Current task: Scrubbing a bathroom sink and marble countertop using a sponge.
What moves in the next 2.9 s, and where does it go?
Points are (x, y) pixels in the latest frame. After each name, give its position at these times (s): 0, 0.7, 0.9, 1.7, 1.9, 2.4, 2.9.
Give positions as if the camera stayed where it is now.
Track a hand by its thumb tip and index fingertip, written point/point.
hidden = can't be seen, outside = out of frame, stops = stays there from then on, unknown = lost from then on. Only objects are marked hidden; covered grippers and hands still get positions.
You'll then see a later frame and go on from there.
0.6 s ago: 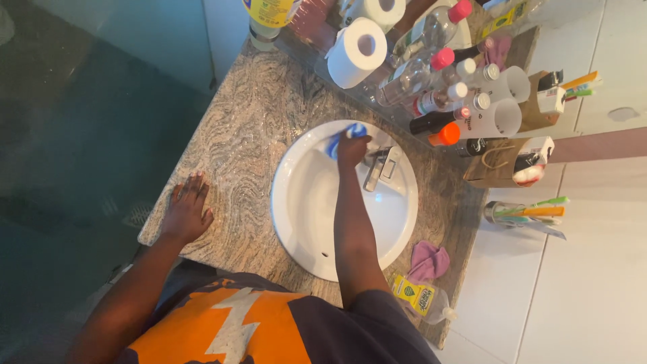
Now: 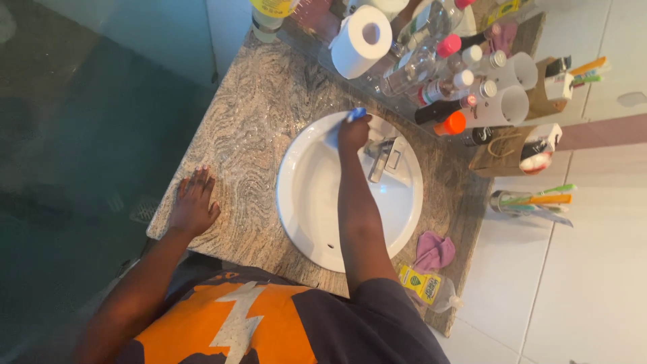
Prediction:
blue and white sponge: (354, 117) (331, 159) (322, 217) (370, 194) (334, 180) (321, 191) (339, 194)
left hand: (218, 203)/(212, 177) (221, 202)/(219, 170) (237, 192)/(234, 159) (292, 178)/(278, 150) (295, 182)/(284, 154) (292, 184)/(281, 156) (290, 185)/(280, 157)
right hand: (347, 119)/(365, 121) (320, 160)/(347, 151) (313, 218)/(335, 210) (360, 200)/(377, 195) (322, 184)/(336, 181) (317, 199)/(329, 193) (322, 205)/(337, 195)

